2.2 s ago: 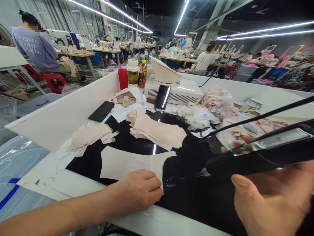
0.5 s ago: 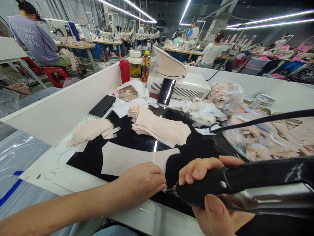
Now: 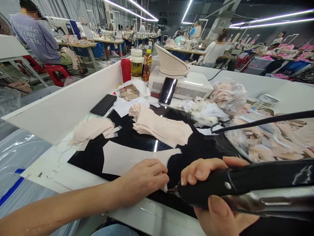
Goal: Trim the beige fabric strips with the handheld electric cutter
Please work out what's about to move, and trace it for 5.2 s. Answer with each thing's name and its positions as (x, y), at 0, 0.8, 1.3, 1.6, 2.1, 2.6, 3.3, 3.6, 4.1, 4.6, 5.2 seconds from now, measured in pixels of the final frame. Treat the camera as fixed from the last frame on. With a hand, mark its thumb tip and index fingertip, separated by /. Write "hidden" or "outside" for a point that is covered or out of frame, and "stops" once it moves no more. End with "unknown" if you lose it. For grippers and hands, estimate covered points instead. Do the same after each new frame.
black handheld electric cutter: (255, 187) (249, 187) (247, 186) (248, 186) (248, 185) (249, 184) (257, 177) (277, 156) (259, 148) stops
beige fabric piece: (136, 159) (136, 160) (136, 160) (136, 160) (135, 161) (136, 161) (136, 159) (135, 163) (129, 167) (125, 165) (124, 165)
left hand: (164, 182)/(163, 185) (166, 188)/(166, 185) (162, 193)/(165, 183) (161, 193)/(164, 183) (162, 194)/(165, 184) (162, 194)/(165, 184) (162, 191)/(167, 181) (156, 200)/(162, 192) (173, 189)/(176, 182) (176, 180)/(179, 172) (172, 180)/(176, 169)
right hand: (211, 188)/(228, 161) (210, 188)/(229, 161) (211, 188)/(228, 161) (217, 184)/(236, 158) (211, 183)/(229, 158) (208, 180)/(225, 158) (211, 180)/(228, 155) (214, 155)/(238, 142) (217, 144)/(236, 137) (213, 146)/(229, 140) (213, 145)/(234, 137)

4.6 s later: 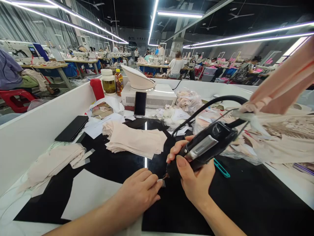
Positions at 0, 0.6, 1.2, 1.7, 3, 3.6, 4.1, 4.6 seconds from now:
black handheld electric cutter: (204, 147) (203, 147) (207, 148) (210, 149) (205, 156) (206, 152) (194, 149) (200, 151)
left hand: (161, 194)/(162, 184) (158, 195)/(159, 182) (158, 193)/(160, 182) (158, 193)/(160, 182) (152, 189)/(156, 187) stops
right hand: (175, 153)/(186, 145) (174, 153)/(188, 141) (178, 151)/(188, 142) (181, 153)/(191, 142) (181, 155)/(191, 145) (180, 152)/(191, 143) (169, 153)/(180, 142) (177, 152)/(187, 142)

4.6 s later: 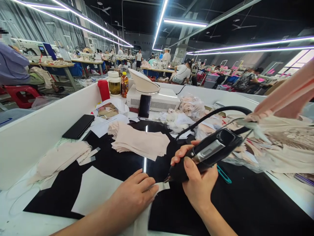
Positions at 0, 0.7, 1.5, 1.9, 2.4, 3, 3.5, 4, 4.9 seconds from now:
black handheld electric cutter: (206, 154) (211, 161) (215, 161) (225, 171) (236, 181) (239, 184) (239, 187) (213, 164) (205, 163)
beige fabric piece: (109, 191) (109, 191) (109, 192) (114, 191) (116, 190) (119, 192) (120, 192) stops
left hand: (154, 192)/(160, 189) (154, 192)/(160, 188) (154, 193)/(159, 187) (132, 201)/(150, 187) (135, 198)/(149, 198) (153, 208)/(155, 194) (163, 227)/(161, 194) (165, 229)/(161, 194) (163, 235)/(162, 200)
right hand: (183, 154)/(193, 145) (184, 163)/(192, 151) (188, 161)/(197, 152) (192, 170)/(203, 159) (195, 180)/(209, 167) (196, 183)/(209, 168) (199, 185)/(210, 170) (183, 165)/(192, 153) (176, 164)/(186, 153)

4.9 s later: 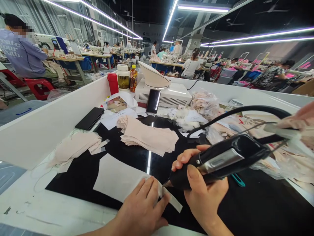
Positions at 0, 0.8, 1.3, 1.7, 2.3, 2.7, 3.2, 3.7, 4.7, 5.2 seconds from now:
black handheld electric cutter: (221, 162) (237, 181) (226, 166) (217, 162) (208, 158) (213, 162) (198, 158) (220, 163) (236, 176) (237, 178)
beige fabric piece: (129, 183) (131, 181) (131, 180) (131, 179) (131, 179) (131, 179) (127, 174) (134, 181) (130, 183) (129, 182)
left hand: (167, 226)/(167, 194) (160, 226)/(162, 198) (161, 231)/(162, 196) (161, 232)/(162, 197) (162, 235)/(162, 198) (166, 231)/(162, 197) (155, 194)/(154, 190) (142, 186)/(144, 176) (161, 202)/(165, 201) (159, 202)/(161, 192)
right hand: (187, 161)/(198, 150) (192, 177)/(204, 164) (189, 167)/(200, 155) (183, 162)/(194, 152) (176, 159)/(187, 149) (181, 162)/(191, 151) (178, 155)/(186, 147) (192, 160)/(201, 151) (196, 176)/(207, 160) (198, 178)/(207, 161)

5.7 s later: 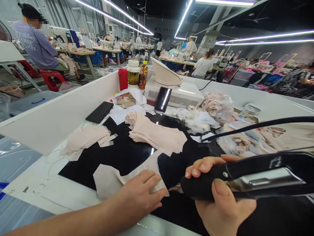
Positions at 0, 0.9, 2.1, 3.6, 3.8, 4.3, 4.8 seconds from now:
black handheld electric cutter: (250, 177) (233, 165) (244, 182) (232, 168) stops
beige fabric piece: (133, 176) (131, 179) (143, 201) (145, 201) stops
left hand: (160, 200)/(165, 190) (163, 210)/(166, 194) (158, 201)/(161, 194) (154, 178)/(158, 178) (152, 180)/(156, 178) (150, 183)/(157, 179) (151, 187)/(158, 182)
right hand: (212, 173)/(223, 159) (194, 161)/(207, 151) (205, 180)/(214, 162) (191, 168)/(203, 154) stops

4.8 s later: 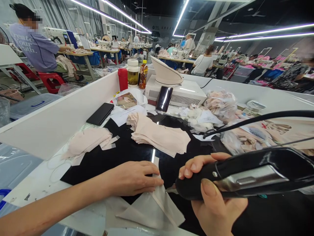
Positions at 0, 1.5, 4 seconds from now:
black handheld electric cutter: (246, 174) (225, 152) outside
beige fabric piece: (151, 206) (156, 207) (151, 174)
left hand: (155, 190)/(163, 184) (157, 202)/(164, 190) (138, 162)/(144, 164)
right hand: (201, 174)/(212, 158) (190, 152)/(202, 142) unknown

